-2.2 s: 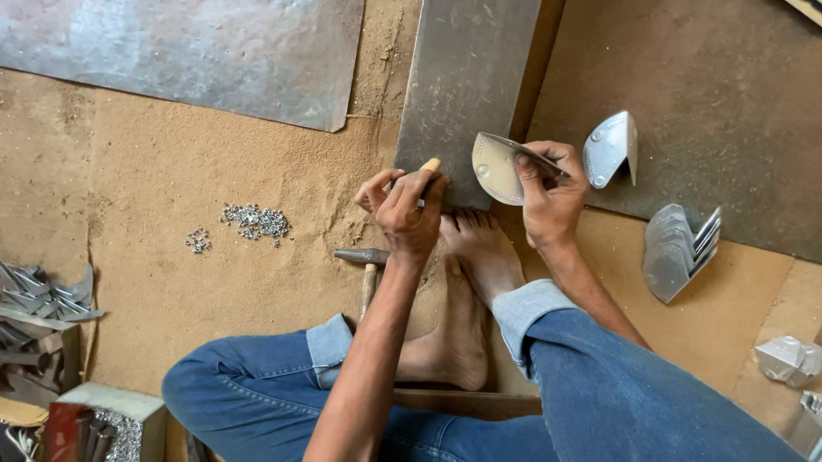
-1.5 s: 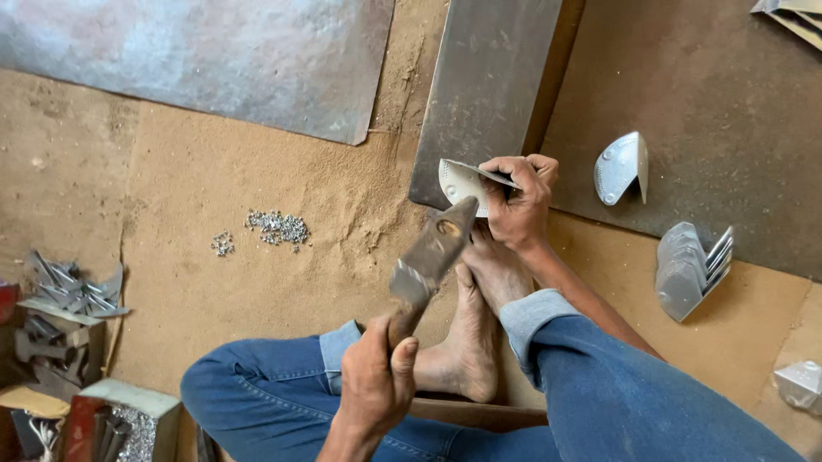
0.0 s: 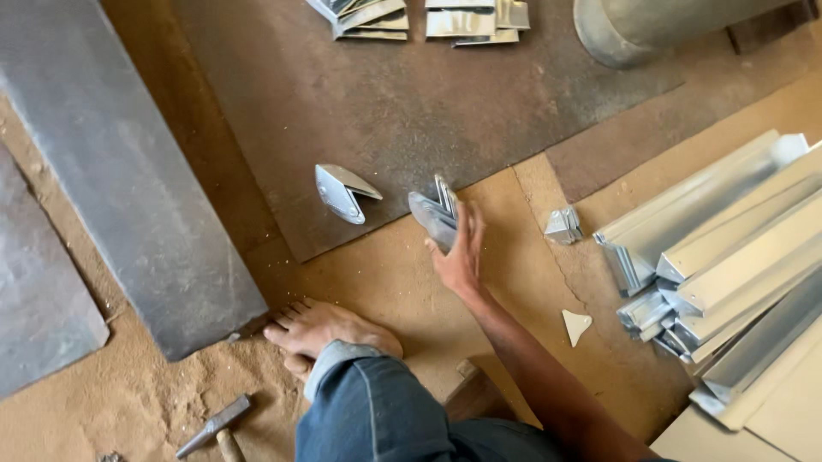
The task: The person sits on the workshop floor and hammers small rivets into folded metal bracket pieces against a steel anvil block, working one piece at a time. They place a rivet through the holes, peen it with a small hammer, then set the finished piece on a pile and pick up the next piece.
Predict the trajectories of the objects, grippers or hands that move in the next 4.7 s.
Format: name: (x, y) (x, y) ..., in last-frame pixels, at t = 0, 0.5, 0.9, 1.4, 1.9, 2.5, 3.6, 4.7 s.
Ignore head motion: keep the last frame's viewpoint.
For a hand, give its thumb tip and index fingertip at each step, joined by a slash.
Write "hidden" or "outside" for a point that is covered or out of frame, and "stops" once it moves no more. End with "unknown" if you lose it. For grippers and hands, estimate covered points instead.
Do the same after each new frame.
small wooden-handled hammer: (226, 440) (226, 440) (226, 440) (226, 440) outside (185, 425) (204, 431) outside
folded metal corner bracket: (441, 228) (469, 238) (332, 242) (240, 269) (221, 293) (219, 294) (218, 305) (209, 301)
right hand: (425, 240)/(466, 195) (454, 240)/(486, 212) (331, 242)/(325, 209) (238, 253)/(252, 239) (206, 286)/(234, 260) (207, 286)/(232, 262) (227, 290)/(228, 276) (210, 285)/(215, 263)

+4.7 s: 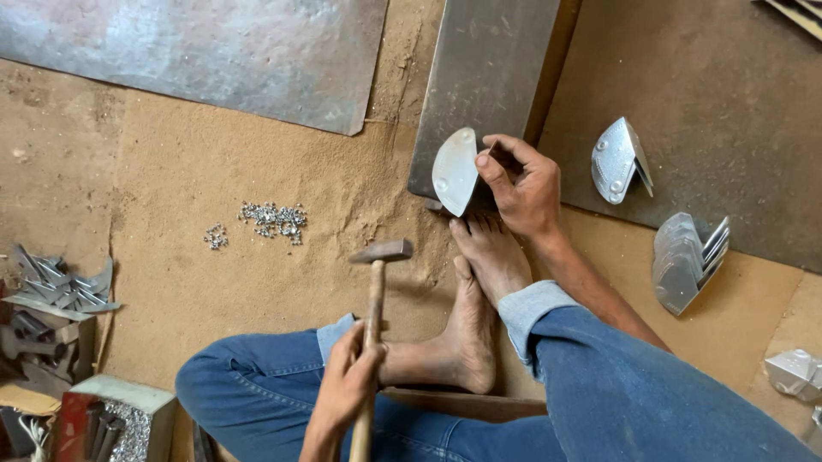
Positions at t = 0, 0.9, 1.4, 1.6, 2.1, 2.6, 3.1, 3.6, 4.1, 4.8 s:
small wooden-handled hammer: (374, 314) (403, 258) (402, 255) (349, 292) (375, 304) (374, 278) (374, 270) (384, 316) (414, 257) (376, 374)
folded metal corner bracket: (461, 171) (458, 170) (458, 170) (459, 171) (465, 173) (486, 196) (511, 173) (467, 174) stops
left hand: (383, 344)/(383, 324) (404, 306)/(393, 301) (400, 298)/(386, 296) (371, 330)/(356, 319) (383, 329)/(375, 330) (374, 284)/(372, 277) (449, 191)/(439, 169) (389, 342)/(388, 319) (412, 302)/(397, 291) (407, 301)/(396, 289)
right hand: (480, 160)/(486, 143) (471, 158)/(480, 151) (470, 158)/(479, 152) (472, 159)/(482, 153) (492, 165)/(495, 154) (493, 188)/(519, 157) (522, 165)/(528, 156) (484, 167)/(483, 157) stops

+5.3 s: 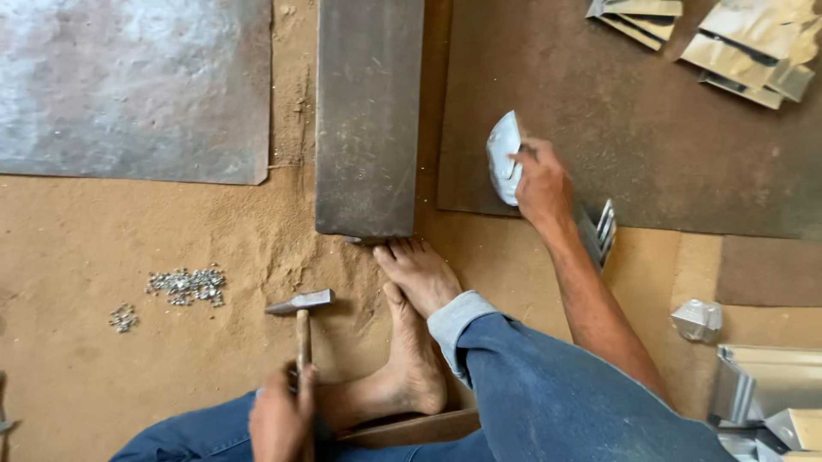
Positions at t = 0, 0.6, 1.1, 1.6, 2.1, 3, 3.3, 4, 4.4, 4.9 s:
small wooden-handled hammer: (304, 353) (311, 359) (311, 359) (311, 359) (324, 355) (298, 283) (301, 370) (320, 366) (320, 366) (312, 356)
folded metal corner bracket: hidden (585, 252) (598, 267) (484, 203) (380, 211) (375, 211) (372, 204) (363, 211) (391, 187) (373, 201)
left hand: (306, 370)/(293, 365) (205, 303)/(202, 304) (248, 296)/(247, 290) (351, 250)/(317, 229) (330, 392)/(332, 369) (321, 321)/(306, 322) (296, 349)/(288, 346) (201, 288)/(194, 288) (333, 234)/(322, 226) (326, 363)/(309, 338)
right hand: (530, 164)/(513, 146) (562, 256)/(634, 232) (564, 273)/(619, 249) (492, 204)/(490, 177) (386, 196)/(384, 188) (387, 199)/(385, 187) (381, 226)/(395, 179) (371, 218)/(382, 194) (402, 190)/(411, 169) (391, 198)/(395, 170)

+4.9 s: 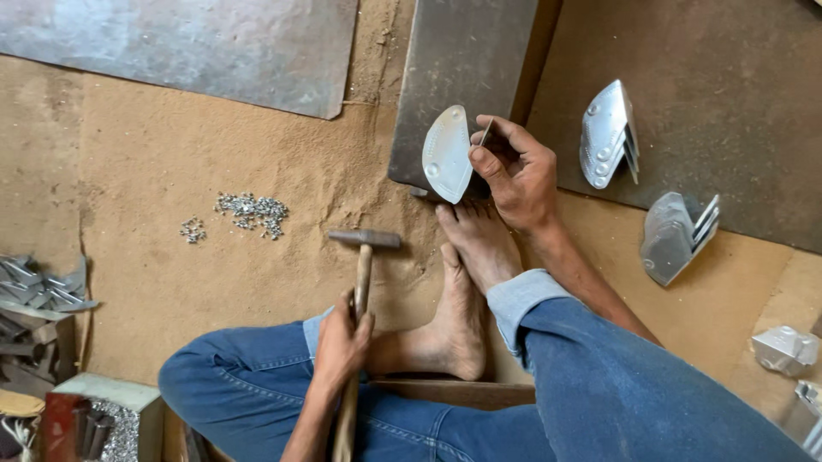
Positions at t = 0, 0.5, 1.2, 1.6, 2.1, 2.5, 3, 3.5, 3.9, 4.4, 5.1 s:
small wooden-handled hammer: (360, 302) (405, 262) (346, 291) (357, 318) (357, 318) (357, 318) (380, 317) (400, 243) (375, 234) (369, 283) (369, 283)
folded metal corner bracket: (453, 153) (453, 152) (458, 152) (485, 166) (484, 166) (493, 156) (458, 162) (455, 162) (458, 158) (626, 102) (626, 102)
left hand: (371, 310)/(357, 283) (405, 293)/(390, 278) (363, 310)/(357, 310) (298, 230)/(289, 219) (274, 222)/(272, 224) (434, 178)/(423, 165) (382, 339)/(383, 317) (394, 279)/(376, 268) (369, 282)/(356, 276) (308, 262)/(302, 259) (265, 193)/(258, 196)
right hand: (476, 152)/(483, 121) (460, 147)/(475, 126) (478, 145)/(490, 130) (493, 171)/(522, 142) (491, 160)/(495, 139) (503, 149)/(499, 127) (469, 159)/(453, 133) (463, 163)/(451, 137) (494, 156)/(471, 124) (639, 163)/(676, 132) (640, 240)/(723, 236)

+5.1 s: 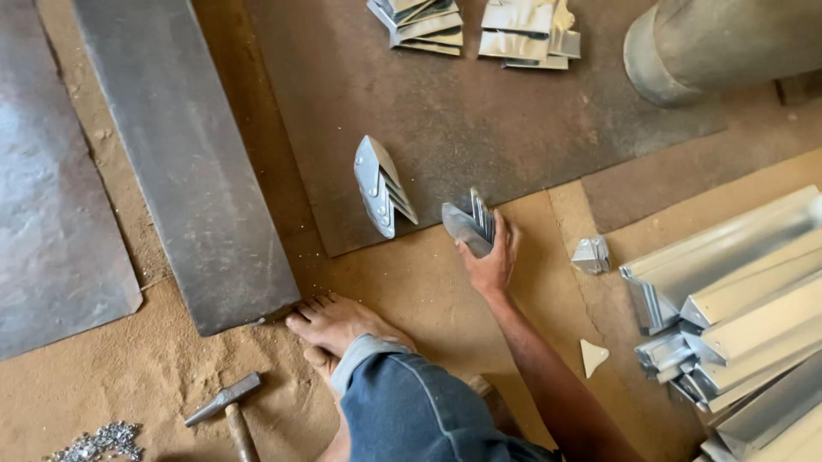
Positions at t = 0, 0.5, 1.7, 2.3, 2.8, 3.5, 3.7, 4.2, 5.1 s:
small wooden-handled hammer: (239, 430) (239, 430) outside (282, 460) (282, 460) (282, 460) (282, 460) (281, 457) outside
folded metal corner bracket: (473, 235) (417, 213) (274, 272) (264, 271) (269, 271) (280, 251) (280, 245) (247, 276) (247, 274)
left hand: (111, 415)/(104, 423) (247, 291)/(230, 291) (232, 444)/(199, 443) (205, 442)/(190, 439) (138, 430)/(122, 435) (189, 379)/(183, 374) (248, 302)/(239, 297) (287, 457)/(261, 437) (235, 450)/(203, 442)
right hand: (459, 242)/(500, 209) (424, 226)/(416, 198) (275, 257)/(281, 249) (281, 271)/(281, 252) (283, 262)/(275, 245) (296, 242)/(295, 225) (296, 238)/(297, 216) (262, 267)/(263, 240) (251, 268)/(261, 242)

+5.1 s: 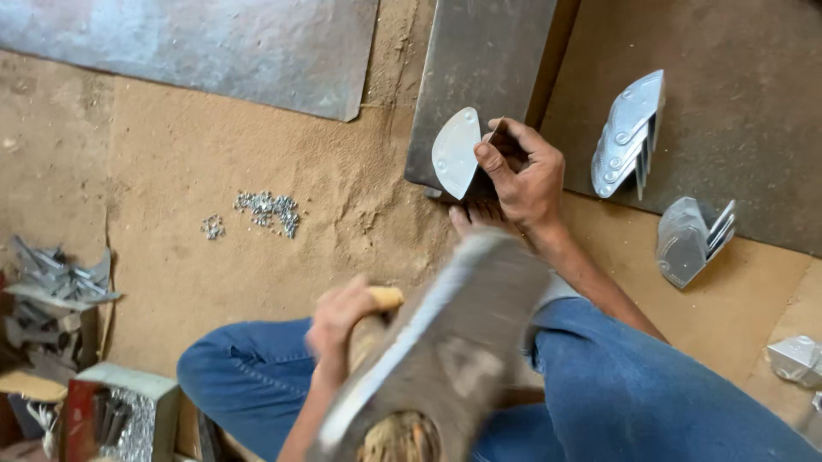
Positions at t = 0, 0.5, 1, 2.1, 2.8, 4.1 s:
small wooden-handled hammer: (392, 372) (367, 319) (372, 317) (432, 270) (393, 251) (363, 285)
folded metal corner bracket: (462, 151) (507, 152) (501, 173) (473, 159) (473, 163) (626, 104)
left hand: (397, 303)/(382, 280) (359, 305)/(347, 294) (329, 199)/(300, 180) (418, 296)/(404, 281) (398, 288)/(381, 270) (276, 229)/(275, 234)
right hand: (476, 150)/(489, 128) (515, 172)/(532, 142) (512, 168)/(532, 140) (496, 153)/(492, 144) (493, 153)/(492, 143) (642, 253)/(720, 247)

